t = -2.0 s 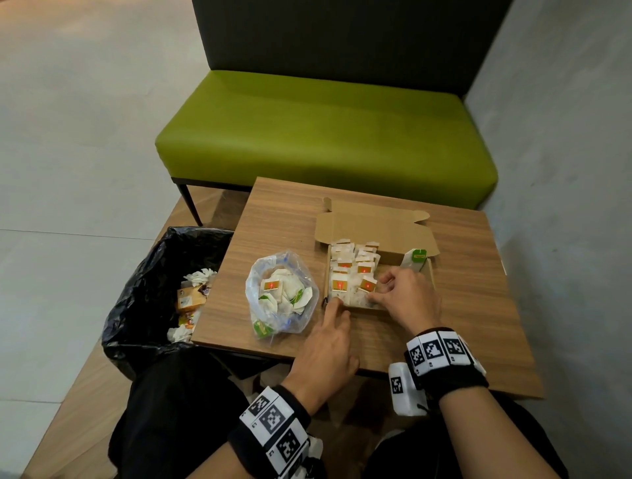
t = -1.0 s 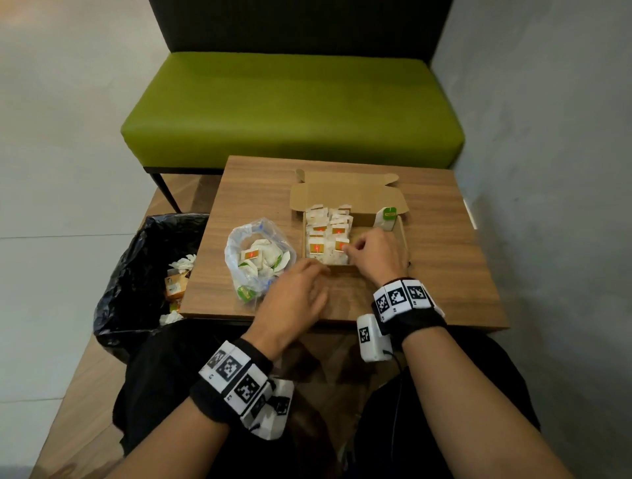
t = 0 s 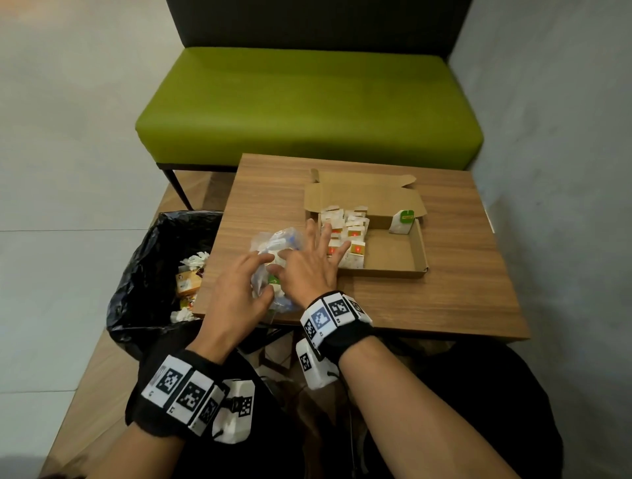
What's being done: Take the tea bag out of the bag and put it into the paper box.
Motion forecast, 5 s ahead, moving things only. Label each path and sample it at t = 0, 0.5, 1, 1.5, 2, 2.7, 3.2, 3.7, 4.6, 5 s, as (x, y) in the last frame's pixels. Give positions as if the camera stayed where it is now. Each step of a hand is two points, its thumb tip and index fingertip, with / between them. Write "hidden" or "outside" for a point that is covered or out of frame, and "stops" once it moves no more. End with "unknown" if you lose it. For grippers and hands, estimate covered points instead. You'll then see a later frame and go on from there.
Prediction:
tea bag with orange tag: (270, 258) (274, 259) (328, 231) (386, 222) (362, 273) (385, 274) (407, 285) (371, 242) (355, 251) (355, 251)
tea bag with green tag: hidden hidden hidden hidden hidden (325, 264) (327, 266) (354, 323) (344, 280) (351, 282)
tea bag with green tag: hidden hidden hidden hidden hidden (325, 267) (326, 269) (350, 325) (338, 278) (343, 281)
left hand: (271, 287)/(274, 255) (271, 278)/(256, 247) (285, 261)/(272, 236) (328, 250)/(323, 220) (351, 277)/(356, 267) (320, 258)/(325, 255) (322, 262)/(324, 262) (350, 317)/(352, 318) (334, 271)/(340, 261) (338, 275)/(338, 259)
right hand: (270, 266)/(281, 256) (280, 258)/(283, 255) (337, 238)/(337, 235) (390, 234)/(389, 227) (362, 276)/(361, 264) (387, 271)/(386, 266) (408, 281)/(410, 276) (372, 238)/(373, 231) (355, 299)/(341, 277) (334, 314)/(328, 295)

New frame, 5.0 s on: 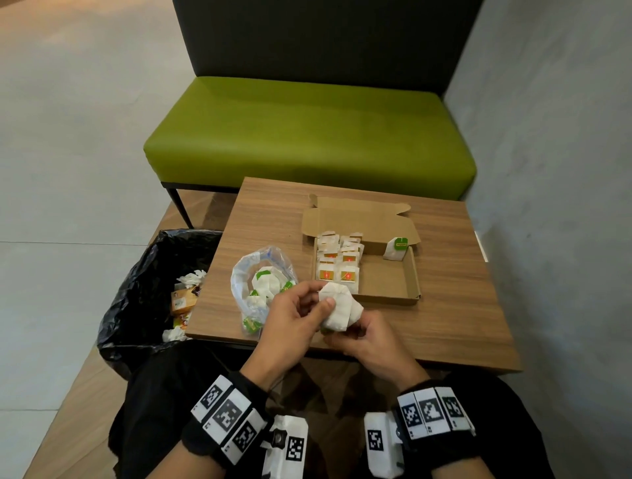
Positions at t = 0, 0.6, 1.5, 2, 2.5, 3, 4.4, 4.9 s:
tea bag with green tag: (343, 307) (383, 287) (449, 267) (364, 271) (370, 284) (399, 256) (394, 254) (394, 254)
tea bag with green tag: (335, 306) (328, 306) (333, 319) (356, 302) (359, 308) (357, 306) (343, 287) (334, 311)
left hand: (331, 300)/(331, 284) (322, 299)/(319, 277) (332, 308)/(336, 310) (354, 286)/(355, 271) (366, 289)/(369, 287) (359, 291)/(361, 288) (335, 276)/(334, 272) (327, 289)/(328, 288)
right hand: (325, 339)/(320, 319) (382, 303)/(380, 295) (445, 283)/(443, 275) (370, 286)/(364, 281) (372, 278)/(367, 271) (400, 252)/(400, 250) (334, 340)/(329, 338) (345, 337)/(338, 332)

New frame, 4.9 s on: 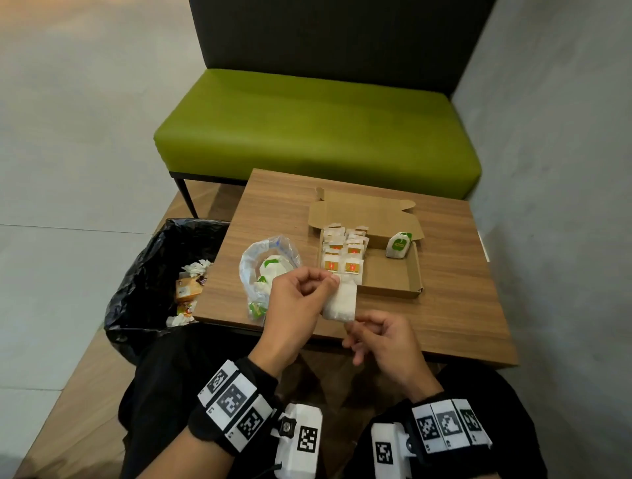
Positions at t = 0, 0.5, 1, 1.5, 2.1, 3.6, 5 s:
tea bag with green tag: (340, 298) (349, 331) (345, 330) (344, 316) (363, 305) (399, 247) (400, 247)
left hand: (334, 275)/(335, 275) (349, 306)/(350, 309) (343, 305)/(345, 310) (340, 307)/(343, 297) (359, 307)/(363, 304) (366, 309)/(364, 280) (261, 279)/(250, 270)
right hand: (349, 324)/(343, 319) (364, 298)/(369, 294) (354, 312)/(347, 300) (362, 308)/(356, 291) (368, 303)/(369, 295) (410, 244)/(412, 241) (290, 282)/(306, 276)

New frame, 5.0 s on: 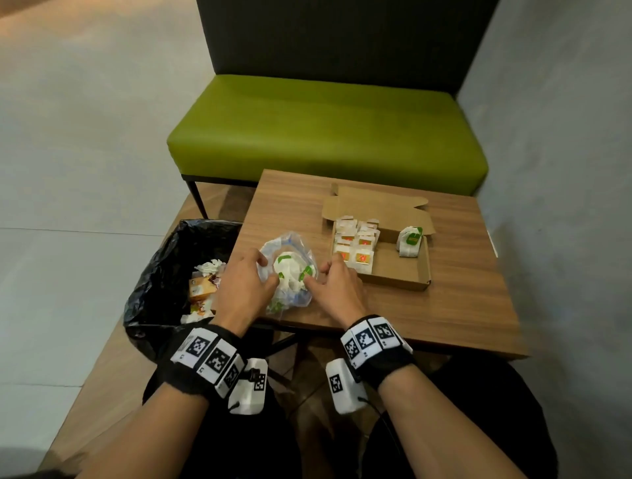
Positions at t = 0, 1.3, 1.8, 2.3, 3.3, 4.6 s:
clear plastic bag: (287, 273) (301, 292) (301, 284) (305, 286) (286, 278) (286, 278)
tea bag with green tag: hidden (299, 284) (341, 250) (378, 258) (388, 268) (385, 266)
tea bag with green tag: hidden hidden hidden (310, 276) (374, 301) (374, 301)
left hand: (276, 273)/(266, 264) (310, 300)/(297, 262) (300, 277)/(286, 250) (301, 262)/(299, 252) (377, 271)/(379, 262) (378, 272)/(376, 270)
right hand: (304, 275)/(319, 269) (302, 279)/(309, 272) (339, 254)/(340, 254) (375, 259)/(375, 256) (386, 274)/(383, 269) (389, 271)/(391, 265)

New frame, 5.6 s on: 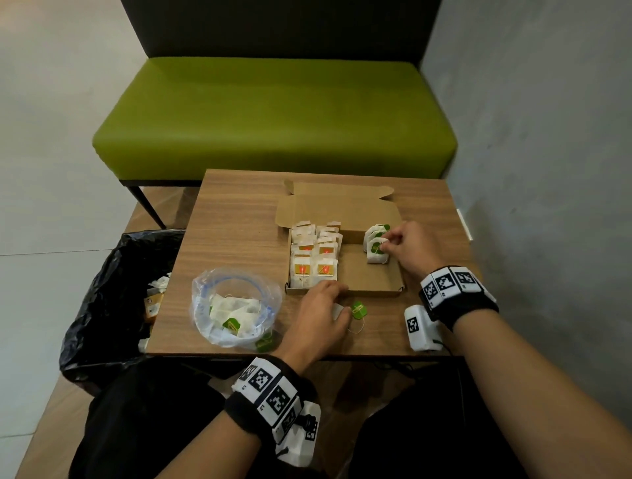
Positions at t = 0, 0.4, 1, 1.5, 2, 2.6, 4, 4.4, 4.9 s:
tea bag with green tag: (339, 312) (339, 312) (328, 320) (332, 308) (320, 291) (280, 277) (309, 343) (308, 344) (301, 345)
left hand: (351, 306)/(350, 280) (342, 303)/(347, 284) (309, 324)/(320, 315) (324, 313)/(311, 287) (307, 289)/(315, 290) (263, 272)/(272, 272) (303, 338)/(310, 333) (301, 342)/(308, 340) (303, 339)/(306, 328)
right hand: (378, 245)/(380, 240) (382, 239)/(385, 232) (319, 334)/(329, 308) (332, 316)/(323, 313) (308, 339)/(308, 319) (294, 380)/(293, 362) (317, 319)/(313, 309) (322, 317)/(323, 308) (307, 335)/(306, 313)

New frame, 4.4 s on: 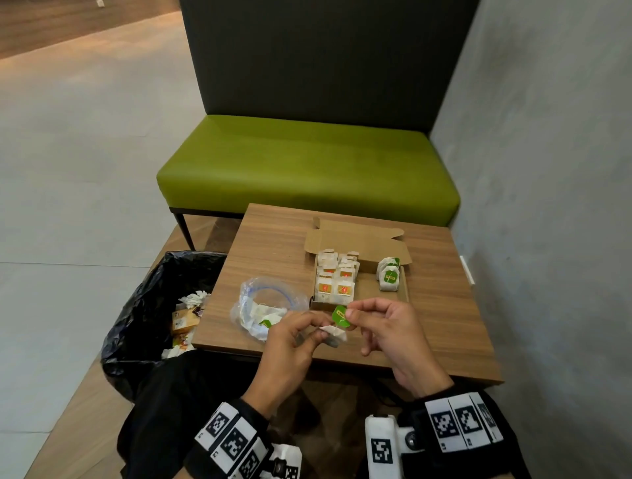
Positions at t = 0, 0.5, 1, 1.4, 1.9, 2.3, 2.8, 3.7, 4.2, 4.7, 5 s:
tea bag with green tag: (334, 334) (329, 332) (331, 333) (338, 323) (338, 323) (348, 319) (388, 272) (389, 280) stops
left hand: (328, 333)/(335, 328) (332, 325)/(334, 318) (333, 329)/(333, 313) (333, 320)/(340, 317) (338, 321)/(343, 319) (348, 325)/(352, 321) (362, 319)/(357, 293) (363, 326)/(359, 297) (259, 305)/(259, 294) (262, 319)/(261, 287) (261, 324)/(262, 291)
right hand: (346, 312)/(347, 307) (334, 326)/(333, 310) (336, 325)/(336, 317) (343, 318)/(347, 305) (345, 316)/(345, 309) (353, 313)/(351, 303) (393, 276)/(393, 272) (397, 271)/(397, 266) (291, 305)/(295, 303) (286, 301)/(283, 293) (266, 318)/(270, 306)

